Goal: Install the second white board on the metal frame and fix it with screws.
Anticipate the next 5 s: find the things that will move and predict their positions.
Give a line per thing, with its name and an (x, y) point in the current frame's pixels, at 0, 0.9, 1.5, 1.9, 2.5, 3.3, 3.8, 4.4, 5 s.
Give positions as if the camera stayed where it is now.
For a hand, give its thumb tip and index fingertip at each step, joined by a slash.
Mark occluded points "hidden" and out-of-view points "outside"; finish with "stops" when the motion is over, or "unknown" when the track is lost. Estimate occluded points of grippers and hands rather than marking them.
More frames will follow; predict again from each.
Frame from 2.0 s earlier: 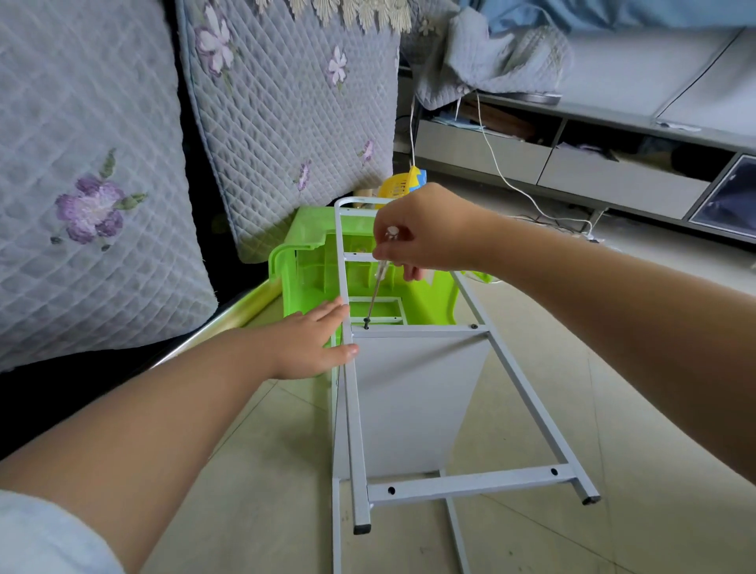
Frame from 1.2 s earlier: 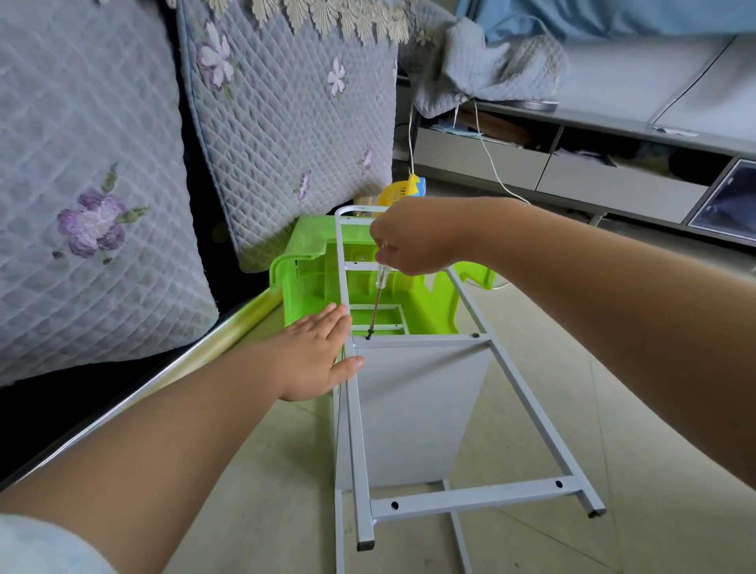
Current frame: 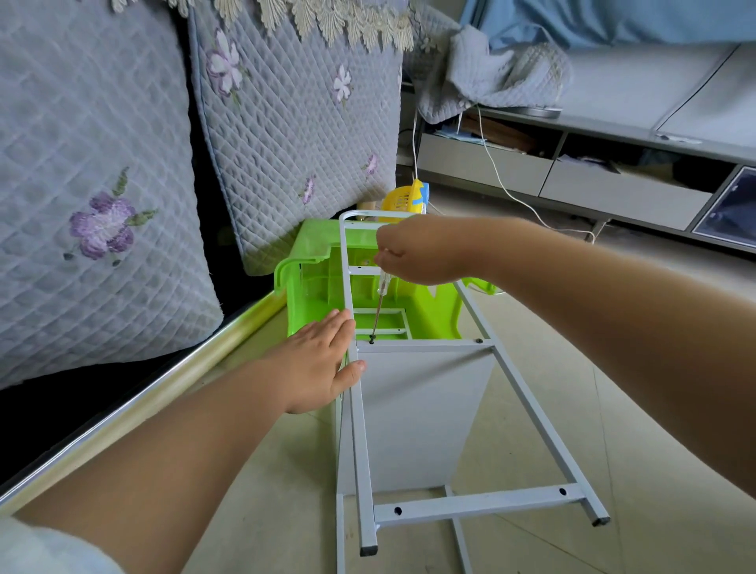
clear-handled screwdriver: (383, 288) (387, 294) (388, 292) (382, 291) (386, 297) (388, 299) (392, 300) (388, 305) (381, 315)
right hand: (375, 248)/(401, 265) (377, 260)/(386, 254) (391, 256)/(392, 266) (371, 245)/(390, 261) (371, 249)/(387, 264) (372, 261)/(388, 263) (391, 269)/(416, 287) (381, 270)/(409, 279) (360, 286)/(380, 281)

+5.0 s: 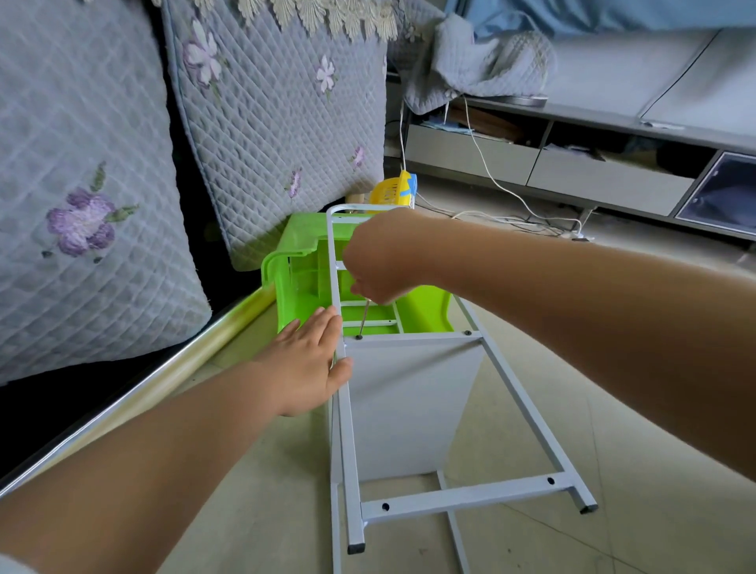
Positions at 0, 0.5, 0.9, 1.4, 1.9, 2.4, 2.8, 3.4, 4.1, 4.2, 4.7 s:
clear-handled screwdriver: (366, 304) (384, 295) (374, 292) (372, 297) (375, 295) (372, 289) (375, 292) (381, 294) (387, 294) (384, 301) (368, 289)
right hand: (345, 276)/(365, 271) (383, 273)/(387, 274) (379, 262)/(396, 280) (361, 279)/(373, 274) (369, 265)/(387, 268) (372, 267)/(392, 277) (371, 268)/(381, 274) (380, 269)/(406, 280) (386, 267)/(409, 280) (386, 276)/(412, 279) (370, 266)/(388, 277)

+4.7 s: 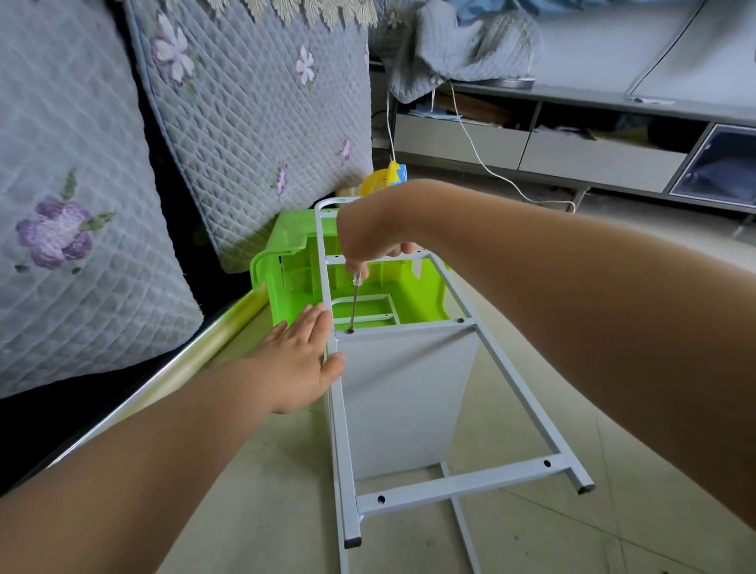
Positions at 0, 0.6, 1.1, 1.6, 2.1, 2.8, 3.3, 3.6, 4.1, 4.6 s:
clear-handled screwdriver: (357, 284) (356, 284) (359, 283) (358, 283) (353, 283) (508, 244) (598, 535) (574, 540) (588, 555) (587, 557)
white metal rack frame: (403, 338) (404, 338) (404, 338) (404, 340) (404, 339) (416, 338) (429, 356) (430, 355) (435, 357) (413, 349)
left hand: (337, 348)/(326, 304) (338, 348)/(327, 303) (338, 348)/(325, 303) (337, 349)/(325, 304) (337, 348)/(325, 304) (363, 337)/(356, 291) (548, 386)/(519, 335) (537, 387)/(516, 333) (544, 391)/(527, 331) (528, 356)/(494, 322)
right hand: (357, 261)/(376, 271) (344, 246)/(364, 253) (355, 246)/(367, 252) (351, 238)/(376, 252) (349, 236)/(373, 254) (534, 237)/(518, 257) (605, 535)/(600, 523) outside/(583, 546) (603, 562)/(609, 561) (661, 492)/(663, 504)

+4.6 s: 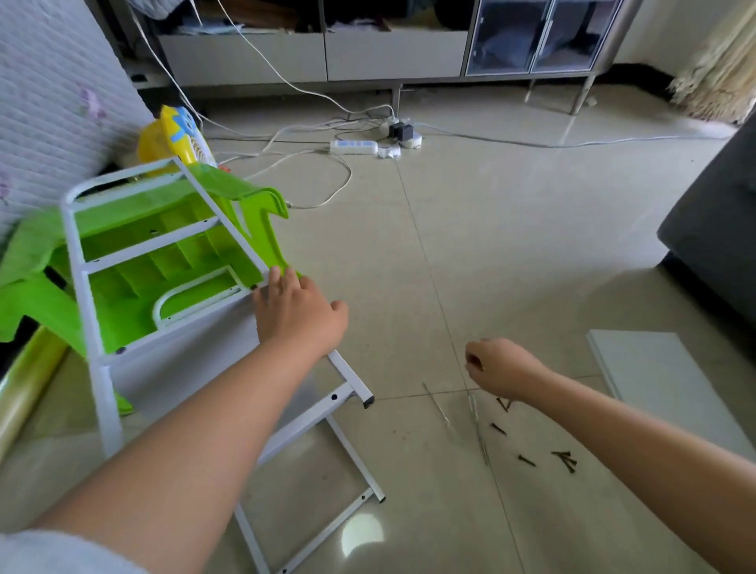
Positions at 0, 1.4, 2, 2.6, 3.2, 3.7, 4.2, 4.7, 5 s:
white metal rack frame: (201, 343) (218, 346) (218, 346) (218, 346) (169, 388) (24, 518) (53, 523) (146, 502) (152, 498)
left hand: (331, 296)/(298, 272) (448, 337)/(425, 314) (510, 384)/(503, 366) (413, 322)/(404, 291) (241, 354)/(217, 319) outside/(73, 510) outside (77, 550)/(121, 550) (132, 556)/(137, 532)
right hand: (466, 355)/(471, 362) (569, 374)/(572, 383) (607, 411)/(594, 401) (533, 380)/(529, 361) (391, 311)/(378, 283) (225, 362)/(160, 326) (204, 402)/(226, 392) (277, 443)/(236, 411) (332, 450)/(291, 401)

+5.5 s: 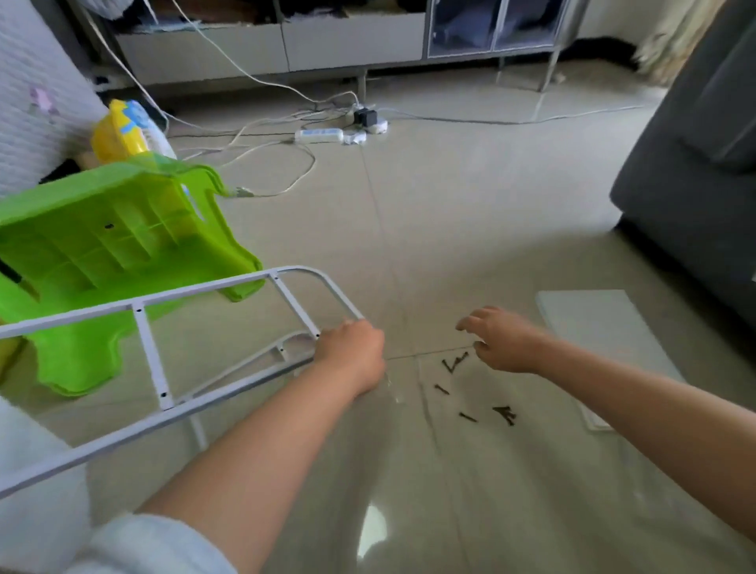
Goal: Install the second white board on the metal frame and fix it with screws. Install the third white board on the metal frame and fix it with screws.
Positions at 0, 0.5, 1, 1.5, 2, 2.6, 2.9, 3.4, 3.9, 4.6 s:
white metal rack frame: (136, 379) (390, 346) (390, 346) (390, 346) (390, 346) (92, 430) (67, 429) (18, 411) (9, 419) (18, 416)
white shelf board: (605, 343) (605, 343) (614, 353) (596, 358) (510, 384) (381, 418) (342, 438) (257, 426) (170, 399) (163, 403)
left hand: (374, 343)/(372, 336) (543, 390)/(530, 390) (576, 413)/(580, 419) (545, 385)/(553, 385) (397, 408)/(402, 407) (218, 395)/(217, 374) (198, 373)/(182, 359) (149, 348)/(132, 344) (117, 367)/(116, 326) (108, 332)/(107, 336)
right hand: (472, 335)/(451, 317) (639, 389)/(670, 378) (625, 383)/(641, 381) (622, 360)/(641, 353) (547, 332)/(556, 334) (356, 368)/(386, 366) (354, 422)/(350, 409) (264, 377)/(279, 384) (185, 371)/(195, 376) (190, 390)/(211, 406)

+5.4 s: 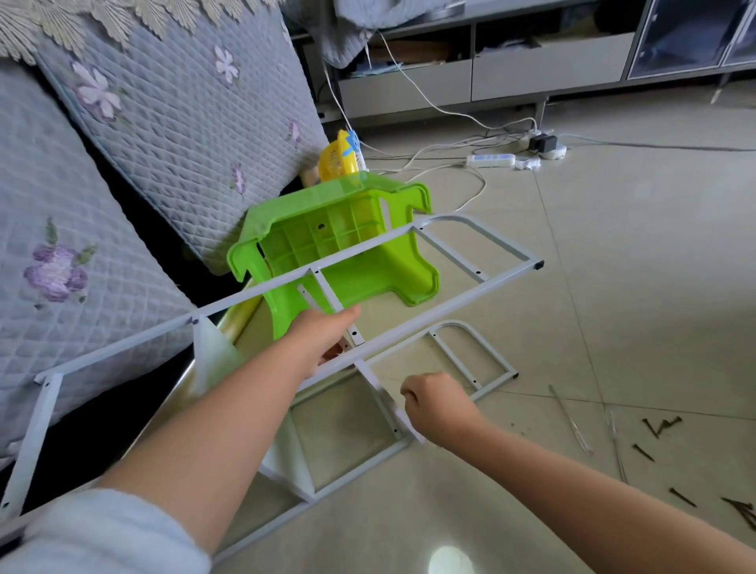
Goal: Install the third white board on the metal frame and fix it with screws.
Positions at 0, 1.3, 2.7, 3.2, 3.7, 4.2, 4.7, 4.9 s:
white metal rack frame: (295, 361) (338, 384) (361, 425) (354, 430) (382, 444) (466, 436) (527, 392) (515, 368)
white shelf board: (360, 373) (388, 396) (367, 476) (361, 466) (395, 479) (483, 482) (540, 420) (529, 392)
black screw: hidden (200, 386) (188, 379) (188, 380) (212, 396) (301, 380) (400, 295) (414, 270)
green plastic stool: (331, 246) (331, 246) (331, 246) (331, 246) (331, 246) (354, 230) (351, 230) (345, 233)
left hand: (360, 305)/(335, 321) (353, 358)/(349, 359) (328, 443)/(297, 442) (311, 457)/(288, 459) (340, 464)/(324, 466) (428, 459)/(418, 454) (477, 383)/(476, 374) (478, 353)/(471, 341)
right hand: (415, 395)/(416, 410) (505, 290)/(475, 289) (412, 372)/(379, 354) (399, 363)/(388, 357) (432, 368)/(421, 356) (521, 368)/(498, 346) (590, 319)/(574, 306) (592, 299)/(573, 295)

